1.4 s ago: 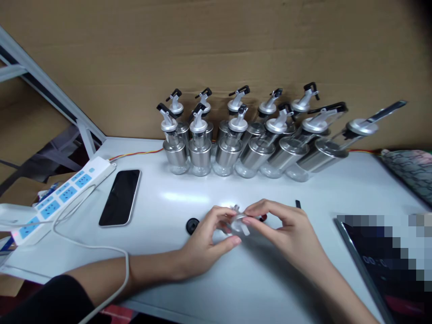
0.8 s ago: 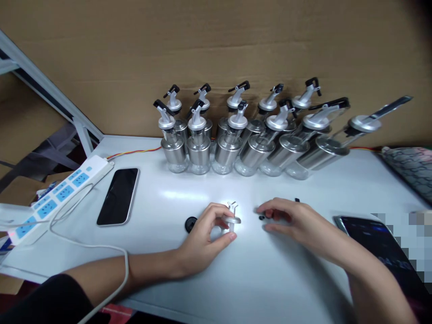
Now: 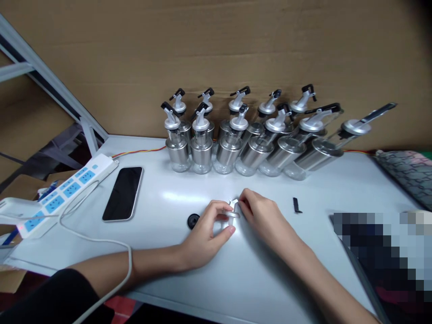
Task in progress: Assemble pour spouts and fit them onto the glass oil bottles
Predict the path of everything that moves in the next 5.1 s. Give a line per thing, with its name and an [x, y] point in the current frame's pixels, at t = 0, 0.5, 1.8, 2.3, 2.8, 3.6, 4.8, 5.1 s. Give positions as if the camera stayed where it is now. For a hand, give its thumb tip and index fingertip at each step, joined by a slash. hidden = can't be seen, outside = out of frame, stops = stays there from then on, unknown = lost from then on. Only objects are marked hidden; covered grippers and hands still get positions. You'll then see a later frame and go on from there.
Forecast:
silver pour spout body: [233, 212] [236, 219] [230, 217] [229, 217] [246, 205] [248, 208] [248, 195] [243, 198]
small black spout cap: [251, 207] [242, 200] [240, 203] [239, 203] [254, 193] [255, 194] [265, 188] [258, 190]
black ribbed rubber stopper: [193, 221] [193, 221] [193, 221] [193, 221] [193, 221] [223, 212] [233, 204] [233, 204]
left hand: [231, 228]/[232, 213] [233, 232]/[237, 219] [224, 217]/[229, 220] [224, 217]/[225, 218] [233, 240]/[237, 209] [226, 221]/[244, 214] [230, 211]/[225, 208] [229, 211]/[224, 206]
right hand: [244, 202]/[242, 208] [244, 196]/[245, 196] [243, 204]/[237, 202] [241, 202]/[226, 204] [256, 190]/[244, 195] [258, 191]/[247, 196] [266, 185]/[252, 186] [258, 188]/[246, 190]

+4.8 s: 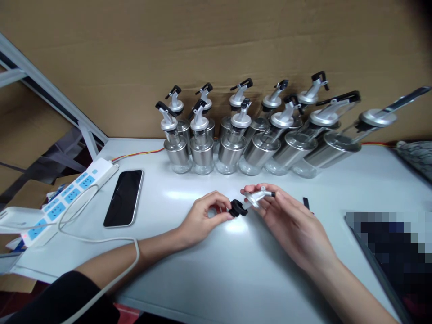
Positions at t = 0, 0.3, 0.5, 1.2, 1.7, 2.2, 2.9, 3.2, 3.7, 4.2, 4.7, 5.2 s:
silver pour spout body: [254, 199] [248, 202] [245, 201] [244, 208] [242, 209] [239, 200] [233, 201] [234, 199] [233, 206] [234, 207] [230, 215] [230, 217]
small black spout cap: [273, 194] [265, 197] [263, 196] [258, 200] [256, 202] hidden hidden hidden hidden hidden hidden hidden
black ribbed rubber stopper: [237, 209] [237, 209] [236, 206] [234, 212] [232, 213] [226, 201] [231, 209] [232, 207] [231, 215] [231, 216] [229, 222] [228, 224]
left hand: [234, 215]/[229, 212] [233, 216]/[228, 209] [232, 215]/[228, 195] [230, 215]/[249, 199] [227, 214]/[242, 202] [221, 198]/[230, 189] [235, 217]/[232, 197] [235, 217]/[234, 201] [234, 226]/[231, 210] [236, 228]/[229, 210] [230, 236]/[226, 217] [226, 235]/[226, 223]
right hand: [273, 188]/[258, 189] [265, 191]/[251, 193] [263, 192]/[251, 193] [259, 195]/[248, 199] [255, 199]/[246, 201] [246, 202]/[243, 199] [235, 218]/[233, 204] [238, 215]/[234, 203] [236, 220]/[234, 214] [238, 223]/[232, 211] [237, 231]/[233, 221] [236, 232]/[236, 228]

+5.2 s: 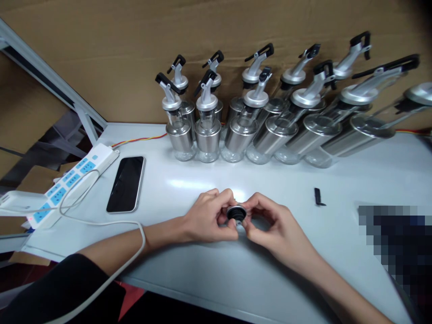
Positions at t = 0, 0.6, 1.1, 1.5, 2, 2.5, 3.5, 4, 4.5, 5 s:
silver pour spout body: [236, 206] [242, 193] [240, 200] [243, 204] [247, 197] [251, 201] [248, 208] [242, 209] [241, 208] [239, 207]
small black spout cap: hidden [238, 180] [231, 187] [236, 186] [250, 188] [255, 193] [255, 195] [251, 196] [250, 197] [245, 195]
black ribbed rubber stopper: [236, 214] [243, 203] [243, 211] [244, 213] [236, 207] [236, 208] [236, 210] [233, 212] stops
black spout lever: [318, 196] [318, 196] [318, 196] [278, 200] [254, 210] [263, 208] [261, 204] [258, 205] [257, 204] [251, 199]
left hand: [232, 224]/[232, 212] [245, 214]/[252, 194] [250, 222]/[247, 205] [248, 221]/[253, 206] [233, 211]/[253, 208] [242, 211]/[258, 210] [249, 220]/[252, 212] [249, 228]/[246, 200] [248, 227]/[258, 192] [243, 220]/[251, 188]
right hand: [242, 222]/[242, 218] [247, 209]/[251, 202] [296, 192]/[308, 188] [288, 202]/[290, 204] [258, 203]/[256, 207] [260, 196]/[260, 194] [258, 198]/[252, 193] [255, 200]/[249, 195] [253, 201]/[253, 198] [252, 204]/[252, 197]

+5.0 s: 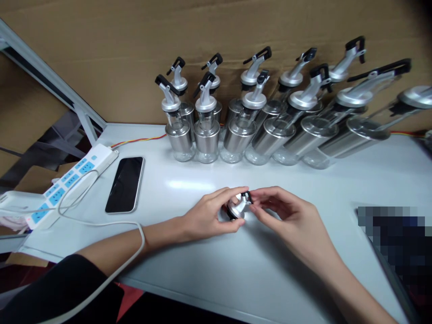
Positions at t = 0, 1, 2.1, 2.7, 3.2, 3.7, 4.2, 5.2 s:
silver pour spout body: [238, 207] [226, 209] [230, 217] hidden hidden hidden [298, 204] [292, 147]
small black spout cap: [244, 195] [236, 201] hidden hidden hidden hidden hidden hidden
black ribbed rubber stopper: [229, 213] [218, 211] [218, 216] outside hidden hidden hidden [279, 155]
black spout lever: [249, 199] [240, 204] [245, 214] hidden hidden outside [332, 195] hidden
glass oil bottle with steel sleeve: hidden hidden hidden hidden hidden [351, 177] [242, 200] [239, 213]
left hand: [242, 221]/[250, 189] [231, 214]/[240, 200] [245, 238]/[233, 184] [236, 198]/[238, 188] [237, 201]/[241, 196] [241, 208]/[240, 192] [246, 222]/[240, 180] [249, 249]/[240, 203]
right hand: [250, 205]/[251, 198] [238, 214]/[243, 221] [237, 225]/[238, 209] outside unknown

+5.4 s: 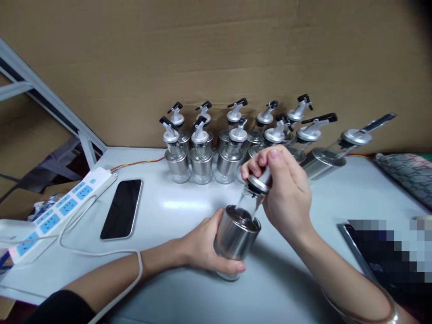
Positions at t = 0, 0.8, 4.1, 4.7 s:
silver pour spout body: [261, 182] [248, 190] hidden [360, 131]
black ribbed rubber stopper: [254, 189] [244, 198] hidden [348, 141]
glass oil bottle with steel sleeve: [236, 236] [234, 237] hidden [316, 165]
left hand: [245, 272]/[234, 224] [244, 274]/[234, 226] [190, 169]/[165, 150] [202, 229]/[204, 238]
right hand: [268, 147]/[263, 168] [248, 156]/[248, 176] unknown

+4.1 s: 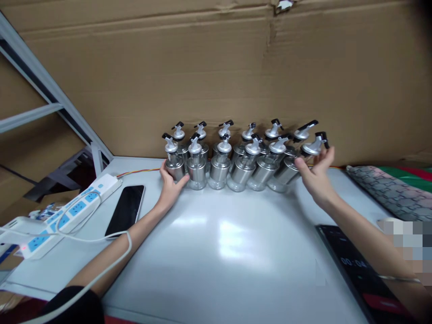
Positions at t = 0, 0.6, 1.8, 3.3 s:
glass oil bottle with steel sleeve: [175, 170] [173, 172] [208, 222] [220, 225]
left hand: [189, 176]/[168, 160] [198, 231]/[200, 239] [219, 266]/[212, 227] [225, 278]/[225, 222]

